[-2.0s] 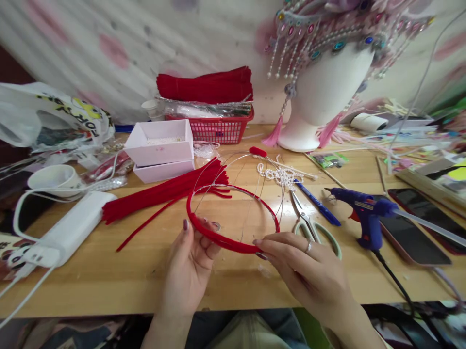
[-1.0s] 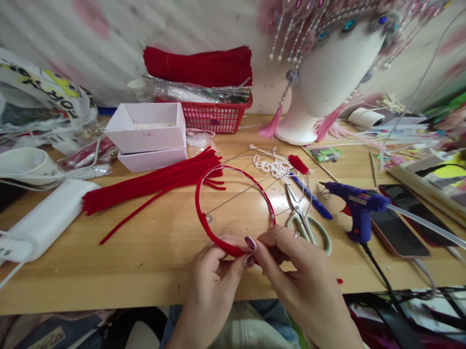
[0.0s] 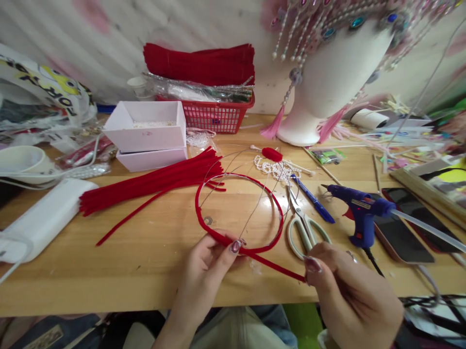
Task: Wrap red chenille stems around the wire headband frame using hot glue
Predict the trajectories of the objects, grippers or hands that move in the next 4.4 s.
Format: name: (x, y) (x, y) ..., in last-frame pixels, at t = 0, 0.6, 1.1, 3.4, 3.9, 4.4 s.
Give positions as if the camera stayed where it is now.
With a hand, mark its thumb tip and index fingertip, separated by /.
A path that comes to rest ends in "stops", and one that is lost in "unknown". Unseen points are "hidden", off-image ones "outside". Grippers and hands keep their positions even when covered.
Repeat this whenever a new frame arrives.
wire headband frame with red rim: (240, 206) (247, 207) (242, 207) (254, 199) (255, 200) (252, 206)
red chenille stem: (262, 260) (268, 262) (265, 262) (258, 258) (259, 260) (290, 291)
left hand: (241, 240)/(237, 241) (258, 248)/(256, 246) (258, 250)/(261, 251) (189, 238)/(188, 248) unknown
right hand: (295, 255)/(304, 279) (271, 242)/(263, 243) (265, 236)/(261, 256) (274, 245)/(269, 244) (273, 246)/(269, 244) (270, 266)/(266, 246)

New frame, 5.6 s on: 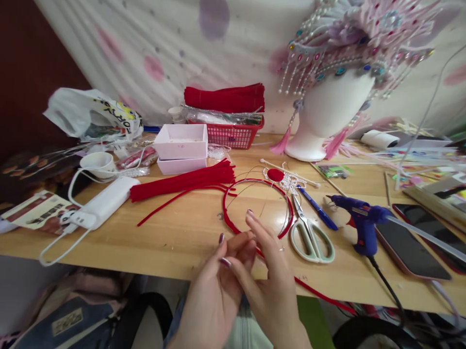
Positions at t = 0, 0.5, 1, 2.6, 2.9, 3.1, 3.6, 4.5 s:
red chenille stem: (297, 281) (297, 281) (297, 281) (297, 281) (297, 281) (297, 281) (297, 281) (266, 251)
left hand: (225, 239)/(238, 234) (196, 250)/(202, 247) (183, 232)/(180, 238) (167, 218)/(163, 219) (190, 223)/(198, 243) (206, 222)/(204, 253) (204, 229)/(205, 224) (212, 226)/(211, 247)

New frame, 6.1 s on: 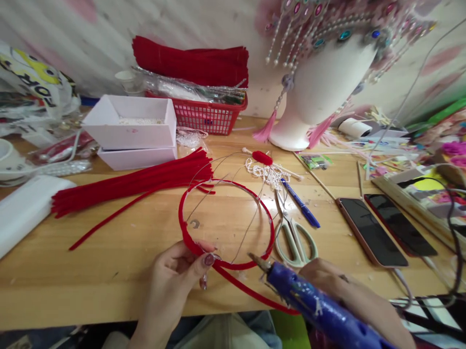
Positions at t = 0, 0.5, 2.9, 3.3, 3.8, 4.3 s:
wire headband frame with red rim: (229, 215) (231, 211) (228, 208) (225, 207) (220, 212) (221, 209)
blue hot glue gun: (317, 305) (312, 308) (348, 218) stops
red chenille stem: (243, 287) (249, 280) (252, 280) (250, 273) (247, 261) (243, 258)
left hand: (223, 250)/(210, 249) (231, 248)/(221, 248) (228, 246)/(215, 245) (221, 239)/(214, 242) (215, 241)/(210, 246) (217, 236)/(210, 238)
right hand: (314, 305)/(298, 306) (313, 341)/(302, 309) unknown

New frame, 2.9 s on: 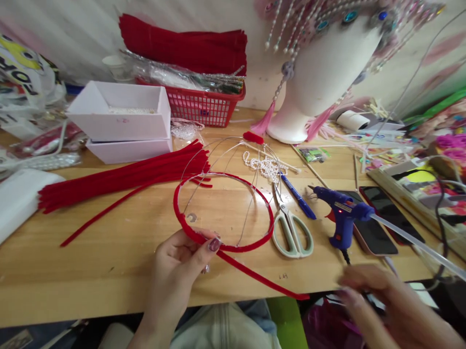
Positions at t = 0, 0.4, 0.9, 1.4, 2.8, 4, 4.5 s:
wire headband frame with red rim: (225, 202) (222, 200) (218, 205) (218, 202) (222, 191) (224, 173) (227, 192)
red chenille stem: (249, 271) (247, 264) (246, 252) (242, 250) (239, 229) (288, 255) (241, 229)
left hand: (225, 240)/(212, 238) (218, 232)/(211, 235) (212, 235)/(207, 240) (214, 230)/(207, 232) (191, 226)/(187, 227) (262, 233)/(274, 275) unknown

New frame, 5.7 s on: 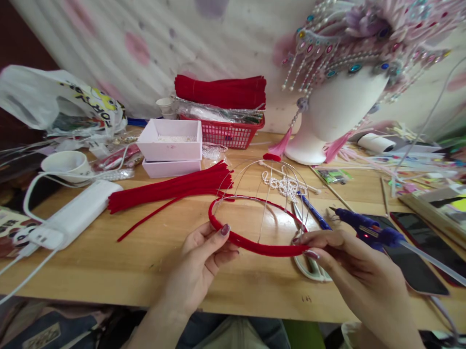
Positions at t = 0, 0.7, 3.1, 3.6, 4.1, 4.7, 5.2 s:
wire headband frame with red rim: (259, 213) (254, 213) (245, 204) stops
blue hot glue gun: (369, 233) (369, 233) hidden (338, 296) (335, 292) (341, 283) (384, 241)
red chenille stem: (273, 251) (266, 252) (273, 264) (266, 257) (267, 255) (267, 252) (275, 259)
left hand: (239, 230)/(226, 227) (219, 227)/(220, 217) (254, 240)/(242, 235) (257, 240)/(244, 235) (258, 242)/(245, 237) stops
right hand: (306, 247)/(307, 253) (299, 250)/(290, 252) unknown

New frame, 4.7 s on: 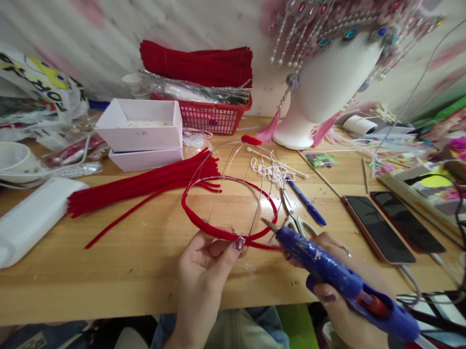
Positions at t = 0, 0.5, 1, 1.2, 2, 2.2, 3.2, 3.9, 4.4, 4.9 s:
wire headband frame with red rim: (230, 197) (230, 199) (230, 198) (231, 199) (228, 197) (229, 194) (247, 208) (253, 215) (248, 213) (248, 212)
blue hot glue gun: (335, 275) (367, 221) stops
red chenille stem: (256, 245) (265, 253) (266, 252) (262, 253) (250, 236) (248, 232) (257, 242) (263, 250) (261, 245) (262, 249)
left hand: (244, 236)/(231, 230) (243, 237)/(231, 234) (242, 236)/(230, 234) (241, 237)/(231, 232) (232, 233)/(223, 227) (232, 227)/(224, 226) (185, 230)/(177, 203) (216, 243)/(203, 227) (209, 237)/(189, 218) (207, 241)/(208, 228)
right hand: (312, 287)/(299, 273) (338, 206)/(341, 222) (297, 282)/(309, 257) (269, 253)/(270, 253) (269, 226)/(274, 238) (267, 224)/(272, 232) (296, 230)/(305, 238) (303, 235)/(308, 240) (297, 231)/(305, 240) (300, 234)/(304, 237)

